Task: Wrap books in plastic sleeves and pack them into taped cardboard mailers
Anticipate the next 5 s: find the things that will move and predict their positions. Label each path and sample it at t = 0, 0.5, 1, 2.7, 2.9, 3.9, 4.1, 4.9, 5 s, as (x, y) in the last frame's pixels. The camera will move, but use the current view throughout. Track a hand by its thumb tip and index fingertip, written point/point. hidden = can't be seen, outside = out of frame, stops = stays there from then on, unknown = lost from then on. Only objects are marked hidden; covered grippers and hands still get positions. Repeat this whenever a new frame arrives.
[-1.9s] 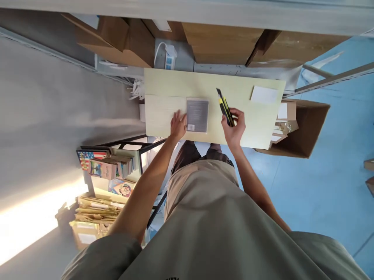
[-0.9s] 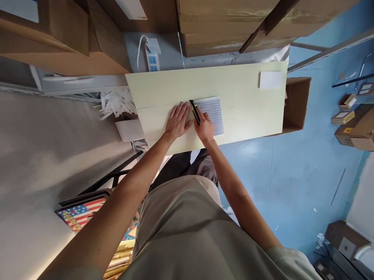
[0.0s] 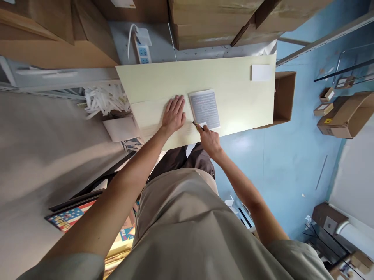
yellow and black utility knife: (198, 127) (212, 142) (264, 83) outside stops
gray book in plastic sleeve: (205, 110) (205, 110) (205, 110) (210, 108) (218, 103) (226, 82) (236, 85) (201, 101) (185, 112)
left hand: (188, 114)/(186, 98) (187, 116)/(186, 98) (218, 99)/(213, 64) (213, 113)/(206, 112) (208, 104)/(199, 101) (241, 114)/(234, 91) (221, 89)/(202, 80) (221, 107)/(210, 111) (182, 109)/(180, 118)
right hand: (204, 135)/(197, 127) (216, 148)/(212, 138) (258, 97)/(264, 80) (211, 113)/(213, 112) (222, 106)/(220, 105) (247, 81)/(237, 100) (285, 79)/(253, 96) (207, 127)/(197, 111) (204, 127)/(193, 105)

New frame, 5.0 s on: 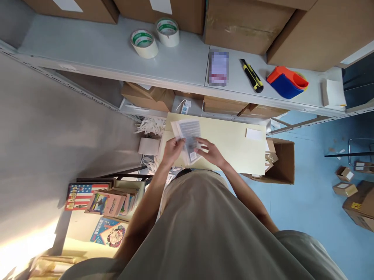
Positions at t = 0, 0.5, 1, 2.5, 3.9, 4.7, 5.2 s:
gray book in plastic sleeve: (189, 141) (177, 137) (178, 131) stops
cardboard mailer box with white labels: hidden hidden hidden outside (195, 216) (214, 155) (214, 147)
left hand: (187, 138)/(185, 143) (171, 133)/(168, 136) (167, 138)/(169, 137) outside (166, 212)/(163, 206) (193, 152)/(191, 149) (195, 147)/(197, 142)
right hand: (194, 149)/(194, 138) (180, 141)/(182, 139) (181, 139)/(183, 138) outside (222, 204)/(223, 192) (235, 159)/(240, 155) (232, 157)/(234, 148)

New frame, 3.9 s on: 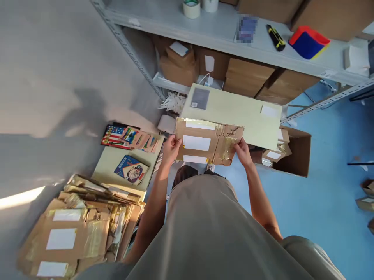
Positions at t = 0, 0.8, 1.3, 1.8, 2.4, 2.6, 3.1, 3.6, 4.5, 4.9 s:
cardboard mailer box with white labels: (207, 142) (229, 112) (230, 112) (225, 114) (235, 111) (236, 111) (234, 106) (234, 107) (234, 110) (234, 111)
left hand: (182, 140)/(180, 138) (210, 103)/(209, 102) (213, 101)/(214, 100) (216, 91)/(218, 95) (229, 99)/(225, 101) (228, 100)/(224, 101) (223, 93)/(219, 98) (229, 101)/(226, 100) (228, 99)/(224, 98) (225, 96)/(223, 99)
right hand: (232, 142)/(233, 138) (248, 114)/(252, 114) (246, 111)/(248, 110) (247, 111)/(238, 114) (253, 101)/(249, 107) (253, 100)/(249, 107) (256, 97)/(250, 104) (252, 102)/(248, 106) stops

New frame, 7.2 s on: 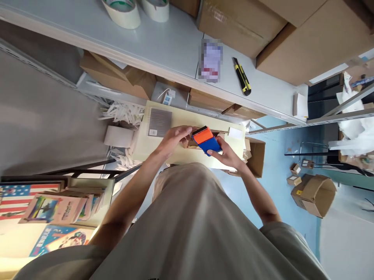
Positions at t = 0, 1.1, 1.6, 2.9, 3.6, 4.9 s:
orange and blue tape dispenser: (207, 140) (221, 140) (212, 139) (217, 143) (222, 142) (249, 149)
left hand: (193, 128)/(195, 133) (179, 134)/(178, 137) (188, 135)/(187, 140) (196, 145)/(194, 138) (195, 139)/(191, 137) (191, 138)/(189, 138)
right hand: (206, 151)/(211, 146) (214, 142)/(231, 144) (202, 141)/(219, 145) (209, 146)/(225, 148) (216, 145)/(225, 146) (246, 150)/(252, 152)

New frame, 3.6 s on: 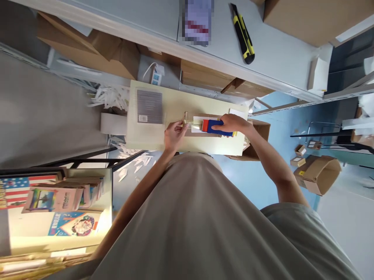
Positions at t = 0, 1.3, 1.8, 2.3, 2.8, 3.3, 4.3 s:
cardboard mailer box with white labels: (202, 125) (200, 127) (201, 127) (210, 127) (210, 127) (210, 127) (204, 130)
orange and blue tape dispenser: (219, 127) (250, 133) (237, 131) (255, 110) (278, 49) stops
left hand: (187, 124)/(184, 122) (183, 123)/(182, 123) (184, 122)/(183, 122) (238, 111)/(236, 90) (265, 86)/(271, 65) (178, 122)/(175, 118) (185, 131)/(184, 131)
right hand: (211, 130)/(222, 130) (246, 135)/(253, 136) (231, 134)/(234, 134) (255, 116)/(257, 116) (275, 51)/(272, 50) (232, 120)/(234, 115) (221, 131)/(219, 132)

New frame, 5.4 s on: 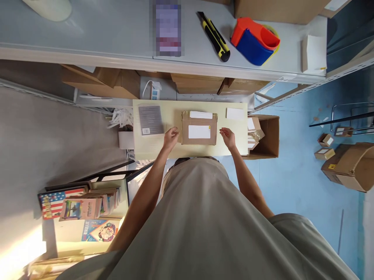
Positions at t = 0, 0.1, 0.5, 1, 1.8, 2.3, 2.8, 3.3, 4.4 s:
gray book in plastic sleeve: (151, 120) (151, 120) (151, 120) (151, 120) (151, 120) (151, 120) (150, 120) (166, 114) (204, 124)
left hand: (179, 133)/(179, 129) (182, 130)/(181, 126) (183, 130)/(178, 124) (185, 132)/(182, 131) (147, 127)/(150, 127) unknown
right hand: (219, 130)/(220, 130) (217, 128)/(219, 128) (221, 132)/(220, 130) (222, 134)/(218, 134) (209, 124)/(208, 121) (152, 118)/(157, 119) (149, 122)/(151, 116) (168, 123)/(178, 120) (215, 126)/(214, 116)

